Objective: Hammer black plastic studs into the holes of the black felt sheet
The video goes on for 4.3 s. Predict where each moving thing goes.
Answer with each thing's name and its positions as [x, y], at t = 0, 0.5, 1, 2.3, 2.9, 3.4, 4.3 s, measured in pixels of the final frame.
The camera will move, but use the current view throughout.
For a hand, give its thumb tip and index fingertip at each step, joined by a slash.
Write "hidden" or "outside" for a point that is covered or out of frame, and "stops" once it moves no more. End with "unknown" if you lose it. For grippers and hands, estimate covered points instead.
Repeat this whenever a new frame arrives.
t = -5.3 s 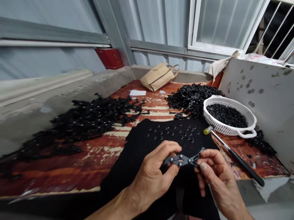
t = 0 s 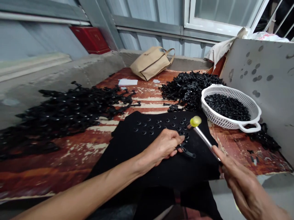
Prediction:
mallet with yellow tip and black grip: [215, 152] [219, 161] [217, 155] [186, 139] [188, 140] [192, 138] [195, 169]
black plastic hinged linkage: [184, 149] [179, 153] [182, 152] [167, 196] hidden hidden [168, 168]
left hand: [187, 136]/[180, 146] [182, 141]/[178, 147] [186, 143]/[182, 151] [178, 135]/[172, 129] [162, 218]/outside [176, 194]/[182, 194] [169, 154]/[164, 156]
right hand: [227, 172]/[215, 148] [227, 177]/[217, 153] [214, 164]/[207, 153] [177, 149]/[183, 150] [182, 145]/[190, 145] [185, 145]/[193, 145] [180, 182]/[190, 175]

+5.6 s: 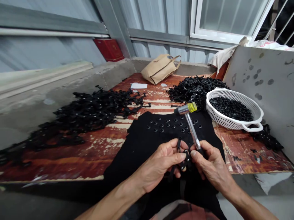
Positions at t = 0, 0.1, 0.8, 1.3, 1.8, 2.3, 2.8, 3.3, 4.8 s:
mallet with yellow tip and black grip: [197, 143] [198, 142] [213, 142] [210, 143] [210, 143] [205, 139] [200, 137] [205, 137] [220, 151]
black plastic hinged linkage: [183, 159] [181, 159] [178, 135] [178, 132] [178, 132] [175, 131] [175, 130] [175, 130] [188, 142]
left hand: [190, 154]/[188, 151] [187, 152]/[185, 149] [182, 132]/[173, 132] [182, 128]/[170, 130] [181, 128]/[169, 130] [178, 129]/[169, 128] [179, 129]/[169, 128] [179, 130]/[170, 128] [193, 128]/[187, 139]
right hand: [190, 150]/[190, 153] [191, 149]/[192, 153] [206, 147]/[204, 146] [205, 148]/[202, 148] [205, 149]/[202, 148] [212, 152]/[203, 132] [213, 152]/[201, 133] [215, 153]/[201, 134] [224, 158]/[220, 144]

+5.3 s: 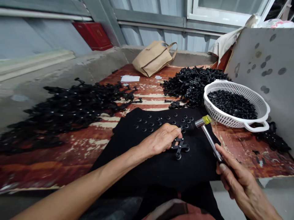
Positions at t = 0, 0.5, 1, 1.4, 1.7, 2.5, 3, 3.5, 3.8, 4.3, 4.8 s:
mallet with yellow tip and black grip: [218, 155] [210, 149] [208, 145] [206, 146] [205, 144] [209, 147] [217, 164] [218, 163] [210, 147] [213, 156] [216, 154]
black plastic hinged linkage: [180, 145] [178, 145] [177, 145] [176, 144] [176, 144] [176, 146] [175, 151] [180, 150] [173, 154] [166, 150] [176, 145]
left hand: [186, 130]/[180, 140] [186, 130]/[179, 140] [182, 130]/[177, 141] [179, 133]/[173, 142] [180, 131]/[173, 142] [183, 133]/[173, 144] [163, 135]/[161, 146] [179, 139]/[174, 134] [178, 140]/[175, 135] [173, 135]/[173, 133] [176, 128]/[178, 130]
right hand: [222, 166]/[216, 146] [217, 161]/[209, 139] [219, 162]/[207, 139] [219, 163]/[204, 139] [222, 165]/[207, 139] [222, 165]/[209, 143] [224, 179]/[217, 155] [225, 179]/[217, 155] [218, 159]/[207, 139] [218, 168]/[210, 146] [222, 164]/[215, 146]

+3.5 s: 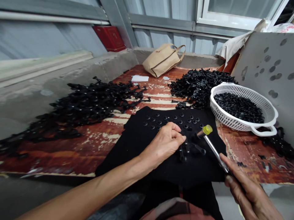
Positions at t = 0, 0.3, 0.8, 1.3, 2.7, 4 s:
mallet with yellow tip and black grip: [223, 164] [215, 148] [219, 157] [221, 156] [220, 151] [218, 148]
black plastic hinged linkage: [187, 149] [180, 151] [174, 147] [183, 143] [186, 145] [186, 142]
left hand: [185, 137]/[181, 133] [185, 138]/[182, 134] [181, 133]/[181, 132] [183, 128]/[185, 129] [185, 129]/[187, 131] [184, 134]/[175, 142]
right hand: [230, 180]/[222, 156] [223, 160]/[212, 140] [223, 169]/[215, 147] [227, 166]/[220, 147] [226, 166]/[217, 142] [226, 164]/[215, 139]

